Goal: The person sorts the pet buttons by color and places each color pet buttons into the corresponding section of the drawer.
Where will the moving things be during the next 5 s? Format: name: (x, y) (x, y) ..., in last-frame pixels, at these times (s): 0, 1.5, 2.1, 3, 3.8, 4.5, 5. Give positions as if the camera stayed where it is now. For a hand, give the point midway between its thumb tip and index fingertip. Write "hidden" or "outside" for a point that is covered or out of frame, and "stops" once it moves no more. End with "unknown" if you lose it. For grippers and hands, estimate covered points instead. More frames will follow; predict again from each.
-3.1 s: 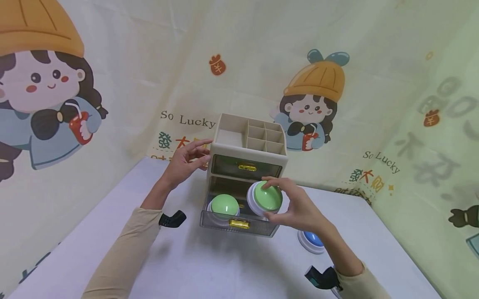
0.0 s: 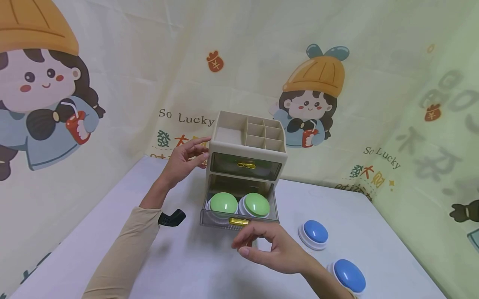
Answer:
translucent drawer with gold handle: (239, 217) (239, 217) (239, 217) (239, 210) (240, 198) (240, 188) (241, 185)
right hand: (238, 251) (230, 248) (233, 237) (236, 220) (237, 205) (237, 192) (239, 190)

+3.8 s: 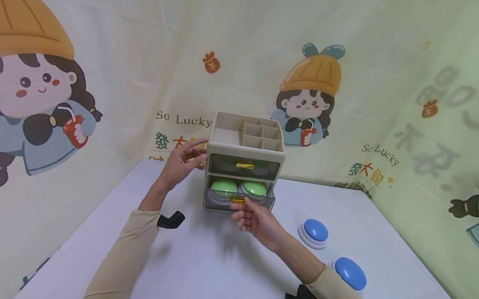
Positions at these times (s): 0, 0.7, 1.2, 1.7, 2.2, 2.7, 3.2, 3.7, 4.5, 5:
translucent drawer with gold handle: (239, 199) (239, 189) stops
translucent drawer with gold handle: hidden (235, 203) (235, 203) (235, 203) (235, 203) (235, 203) (236, 203) (236, 207) (236, 216) (235, 224)
right hand: (236, 205) (236, 192) (237, 190) (233, 198) (233, 207) (236, 208) (236, 208) (235, 214) (235, 228) (233, 241)

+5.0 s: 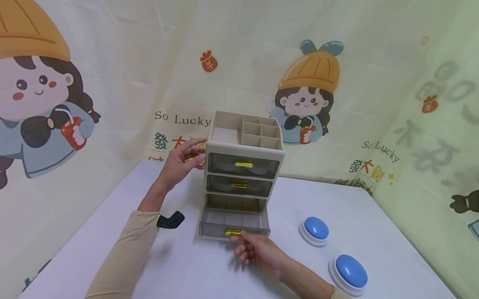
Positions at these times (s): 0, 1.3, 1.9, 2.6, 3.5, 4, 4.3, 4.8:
right hand: (233, 240) (242, 253) (261, 250) (270, 240) (295, 230) (305, 229) (307, 230) (309, 231)

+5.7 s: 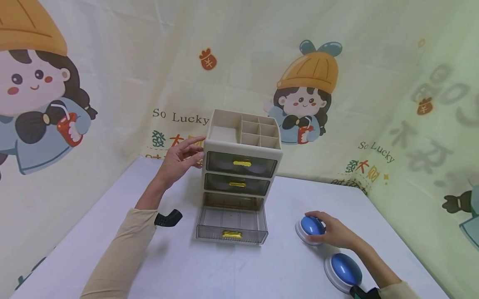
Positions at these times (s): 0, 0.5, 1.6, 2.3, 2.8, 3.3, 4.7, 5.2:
blue pet button: (311, 228) (311, 229) (302, 231) (297, 224) (286, 220) (276, 215) (249, 211) (241, 209)
right hand: (307, 229) (307, 229) (298, 231) (297, 224) (286, 219) (276, 214) (247, 211) (239, 208)

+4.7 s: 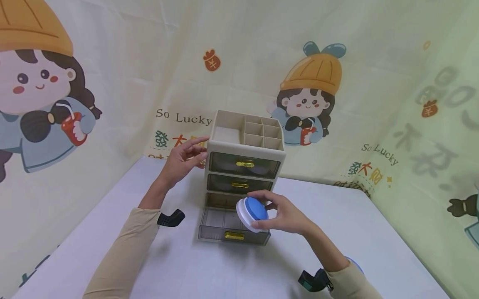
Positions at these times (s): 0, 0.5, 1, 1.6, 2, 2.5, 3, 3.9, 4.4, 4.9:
blue pet button: (252, 213) (243, 210) (235, 210) (227, 209) (224, 210) (221, 217) stops
right hand: (250, 212) (242, 209) (232, 209) (222, 209) (219, 211) (216, 213) (220, 214) (235, 218) (250, 220) (265, 223)

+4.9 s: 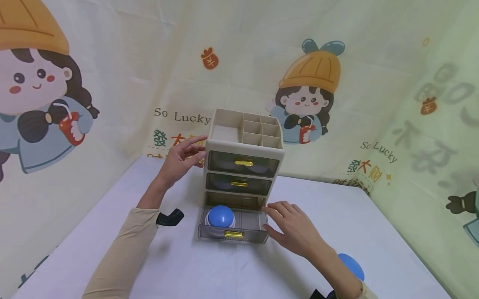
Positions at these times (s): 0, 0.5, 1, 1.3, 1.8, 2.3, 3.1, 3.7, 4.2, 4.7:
right hand: (264, 221) (277, 223) (294, 227) (306, 230) (321, 236) (329, 244) (339, 259) (338, 266) (336, 271) (336, 270)

